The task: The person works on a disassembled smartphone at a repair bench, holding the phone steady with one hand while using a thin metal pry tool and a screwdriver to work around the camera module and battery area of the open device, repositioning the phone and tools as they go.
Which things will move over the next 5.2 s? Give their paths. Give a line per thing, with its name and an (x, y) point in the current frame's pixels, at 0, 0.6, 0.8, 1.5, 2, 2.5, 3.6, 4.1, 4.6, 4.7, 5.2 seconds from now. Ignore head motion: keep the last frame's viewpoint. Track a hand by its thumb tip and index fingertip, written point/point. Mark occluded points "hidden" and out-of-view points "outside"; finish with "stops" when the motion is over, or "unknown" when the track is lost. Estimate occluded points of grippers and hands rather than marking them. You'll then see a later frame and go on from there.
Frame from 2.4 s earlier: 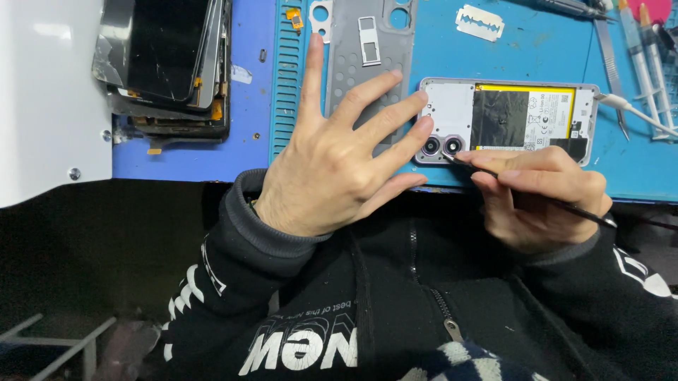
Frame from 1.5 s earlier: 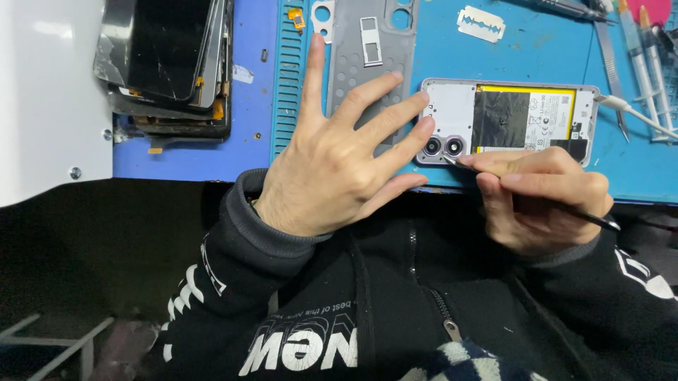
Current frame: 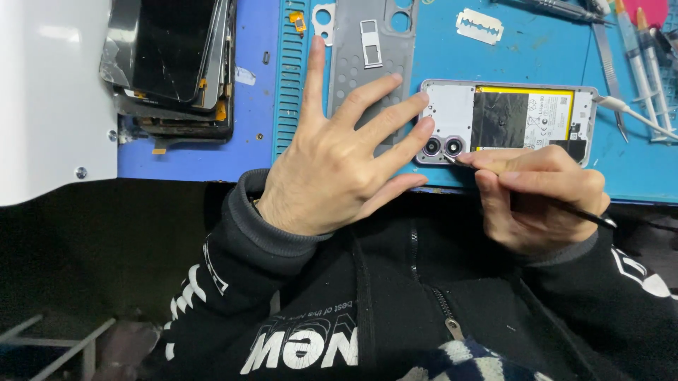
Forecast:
black tweezers: (540, 197) (575, 186) (563, 198) (591, 165) (565, 144) (521, 101) (512, 103) (516, 109) (515, 126) (516, 125) (534, 93)
left hand: (418, 183)/(423, 126) (423, 185)/(426, 126) (432, 181)/(437, 148) (338, 373)/(296, 297) (383, 180)/(399, 136) (400, 171)/(389, 140) (398, 171)/(390, 143) (400, 171)/(392, 141) (402, 169)/(393, 143) (401, 165)/(397, 141) (386, 137)/(393, 128)
right hand: (480, 175)/(511, 168) (509, 165)/(552, 151) (501, 185)/(548, 170) (546, 170)/(571, 140) (501, 155)/(568, 105) (476, 117)/(503, 95) (469, 115)/(492, 100) (474, 118)/(497, 107) (468, 139)/(496, 126) (473, 136)/(498, 121) (490, 102)/(537, 62)

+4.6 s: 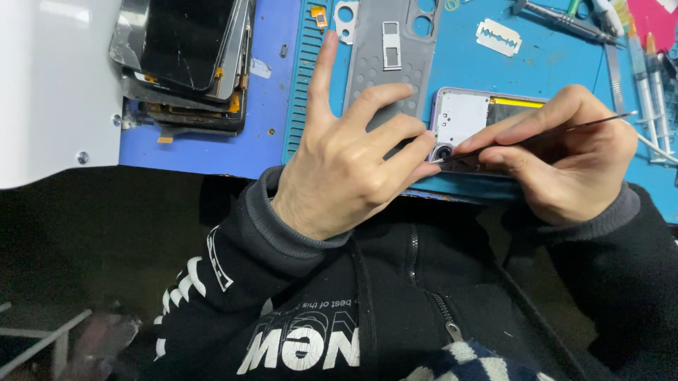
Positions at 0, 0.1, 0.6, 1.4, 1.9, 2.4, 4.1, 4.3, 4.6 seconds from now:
black tweezers: (540, 134) (541, 134) (562, 104) (543, 113) (543, 116) (541, 125) hidden outside outside
left hand: (423, 170)/(417, 143) (424, 166)/(422, 141) (412, 136)/(421, 128) (409, 143)/(420, 139) stops
right hand: (491, 144)/(521, 133) (496, 142)/(524, 128) (514, 110)/(568, 73) (491, 125)/(548, 95) (499, 124)/(546, 104) (499, 136)/(548, 109) unknown

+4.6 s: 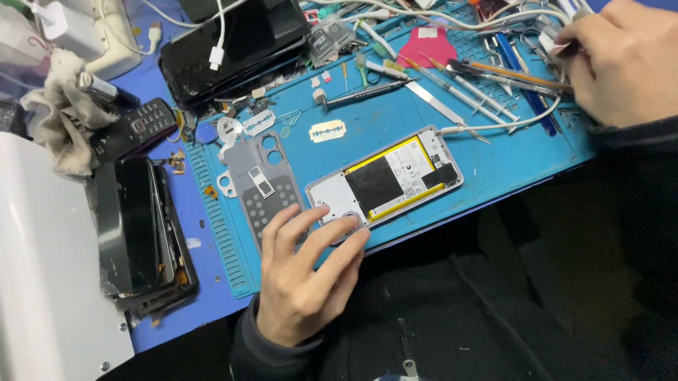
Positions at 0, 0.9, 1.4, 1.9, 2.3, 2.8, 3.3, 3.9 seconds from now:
metal spatula pry tool: hidden hidden hidden (553, 71) (581, 87) (516, 65) (466, 134) (385, 245)
orange-handled brush: (511, 74) (511, 74) (476, 84) (495, 78) (500, 84) (492, 113) (500, 125) (484, 97)
left hand: (349, 256)/(358, 232) (359, 245)/(362, 227) (357, 244)/(361, 226) (354, 242)/(359, 222) (353, 243)/(358, 224) (355, 244)/(358, 225) (366, 268)/(316, 215) (349, 255)/(336, 251)
right hand: (564, 56)/(574, 44) (523, 95)/(518, 74) (527, 98)/(510, 75) (585, 80)/(576, 83) (549, 90)/(547, 78) (548, 73)/(557, 60) unknown

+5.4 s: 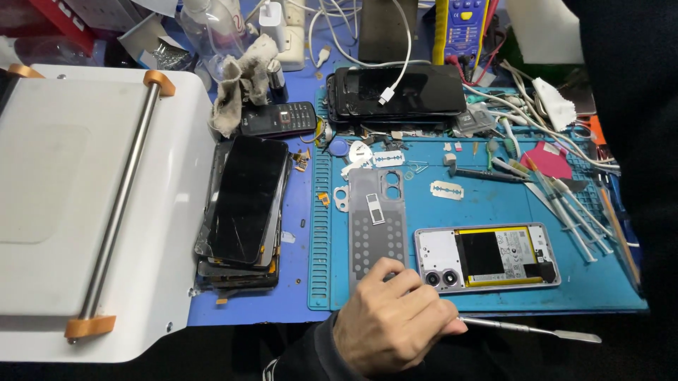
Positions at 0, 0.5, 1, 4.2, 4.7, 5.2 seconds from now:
metal spatula pry tool: (498, 325) (506, 329) (508, 323) hidden (624, 284) (619, 255)
opened smartphone with exposed battery: (487, 258) (487, 258) (487, 258) (487, 258) (487, 258) (494, 275)
left hand: (465, 326)/(439, 318) (468, 330)/(444, 322) (461, 322)/(443, 311) (465, 324)/(464, 314) (458, 333)/(457, 323) (494, 334)/(498, 315)

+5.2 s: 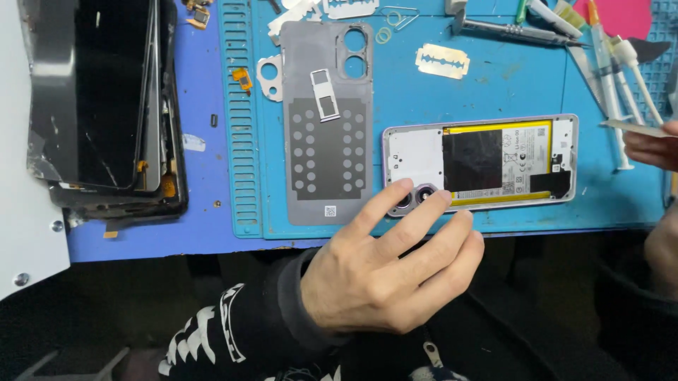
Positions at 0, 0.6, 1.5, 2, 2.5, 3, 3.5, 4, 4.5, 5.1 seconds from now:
metal spatula pry tool: (659, 132) outside (655, 200) (621, 241) (647, 232) (654, 213) (642, 234) (668, 210) (675, 215) (676, 214)
opened smartphone with exposed battery: (480, 164) (467, 168) (460, 179) (464, 178) (464, 179) (466, 181) stops
left hand: (462, 261)/(474, 240) (498, 219)/(527, 154) (499, 195)/(518, 175) (496, 199)/(521, 168) (498, 202)/(524, 170) (503, 201)/(522, 173) (496, 204)/(524, 170) (501, 206)/(528, 173) stops
right hand: (670, 155)/(636, 144) (647, 165)/(664, 167) (587, 167)/(628, 159) (562, 188)/(575, 175) (589, 184)/(570, 158) (605, 190)/(579, 176) (582, 192)/(575, 170) (606, 181)/(580, 166) (609, 189)/(581, 170) (612, 192)/(585, 174)

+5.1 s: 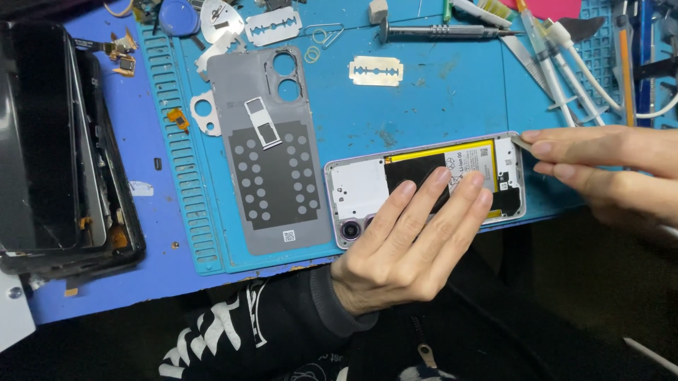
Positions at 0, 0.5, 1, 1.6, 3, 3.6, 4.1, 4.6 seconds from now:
metal spatula pry tool: (634, 212) (633, 209) (627, 210) (630, 207) (629, 199) (587, 115) (563, 134) hidden
left hand: (456, 215)/(482, 185) (456, 218)/(481, 185) (455, 216)/(478, 187) (455, 216)/(483, 185) (458, 216)/(483, 187) (467, 224)/(490, 192) (464, 223)/(489, 189) (464, 217)/(488, 187)
right hand: (572, 186)/(545, 168) (568, 188)/(548, 169) (569, 174)/(542, 154) (572, 171)/(540, 160) (563, 172)/(555, 161) (524, 140)/(519, 117) (528, 128)/(541, 116) (625, 214)/(650, 223)

